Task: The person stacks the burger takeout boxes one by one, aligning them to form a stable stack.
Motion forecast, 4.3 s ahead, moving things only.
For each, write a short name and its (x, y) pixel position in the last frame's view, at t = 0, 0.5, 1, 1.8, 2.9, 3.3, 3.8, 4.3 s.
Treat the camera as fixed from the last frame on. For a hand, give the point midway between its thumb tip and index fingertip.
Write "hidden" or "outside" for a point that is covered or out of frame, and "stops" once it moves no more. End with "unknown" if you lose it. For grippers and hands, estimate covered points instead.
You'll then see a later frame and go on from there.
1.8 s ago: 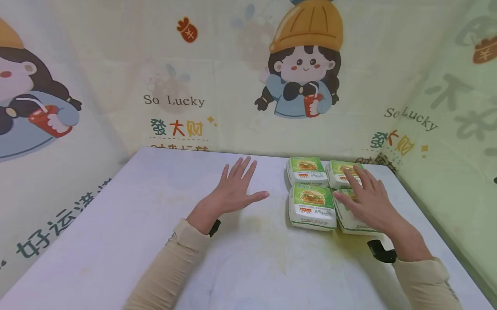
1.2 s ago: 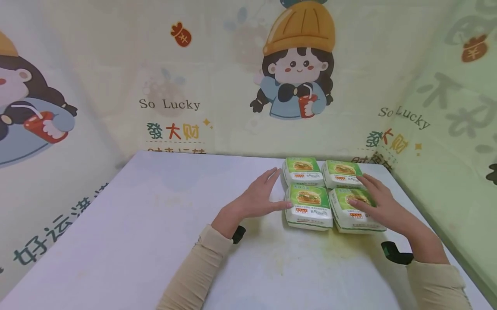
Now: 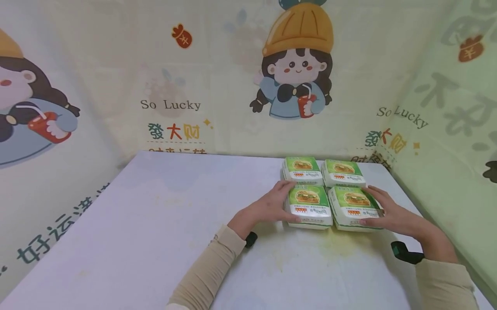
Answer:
green and white burger box: (309, 207) (302, 206) (282, 199) (256, 195) (251, 199) (249, 203) stops
green and white burger box: (356, 208) (355, 209) (355, 209) (354, 209) (350, 207) (344, 201) (322, 188) (303, 182)
left hand: (300, 201) (293, 201) (274, 196) (247, 192) stops
right hand: (365, 204) (364, 204) (364, 204) (362, 205) (360, 204) (353, 198) (330, 185) (310, 179)

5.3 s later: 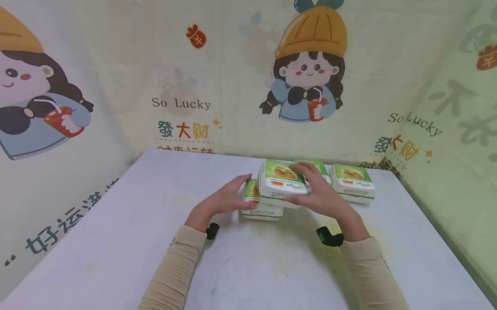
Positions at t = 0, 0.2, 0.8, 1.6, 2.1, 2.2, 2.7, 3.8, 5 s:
green and white burger box: (283, 183) (279, 183) (269, 183) stops
left hand: (253, 191) (254, 191) (257, 190) (252, 185) (252, 183) (251, 179) stops
right hand: (288, 183) (283, 184) (274, 184) (272, 183) (272, 183) (272, 184) (276, 182) (318, 171) (350, 173)

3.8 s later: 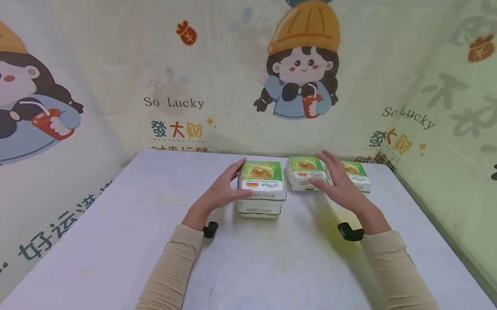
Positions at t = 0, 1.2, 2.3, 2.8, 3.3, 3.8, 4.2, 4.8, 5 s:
green and white burger box: (352, 177) (352, 177) (345, 178) (345, 180) (348, 179) (349, 173) (346, 168) (337, 164) (334, 164)
right hand: (314, 168) (345, 169) (349, 172) (352, 177) (357, 178) (356, 172) (354, 168) (344, 166) (340, 166)

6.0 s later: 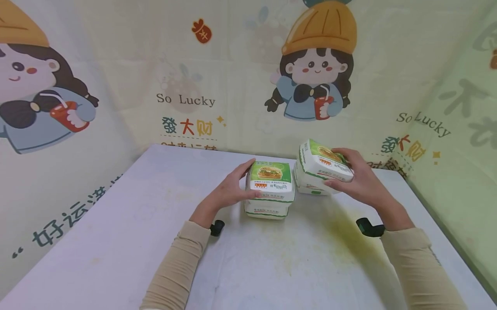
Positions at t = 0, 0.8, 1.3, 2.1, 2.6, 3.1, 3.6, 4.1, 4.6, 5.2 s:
green and white burger box: (325, 165) (301, 162) (286, 163) (274, 164) stops
right hand: (330, 167) (306, 164) (291, 164) (280, 162) (281, 162) (289, 159) (317, 152) (326, 160) (320, 168) (320, 173)

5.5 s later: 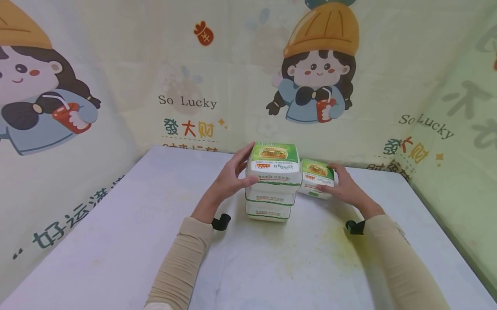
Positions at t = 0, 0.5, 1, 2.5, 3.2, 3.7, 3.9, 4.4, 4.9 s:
green and white burger box: (316, 179) (316, 180) (317, 181) (331, 159) (333, 142) (318, 133) (310, 133) (295, 136) (285, 142)
right hand: (324, 176) (322, 178) (323, 176) (337, 154) (340, 133) (327, 124) (319, 123) (304, 128) (292, 134)

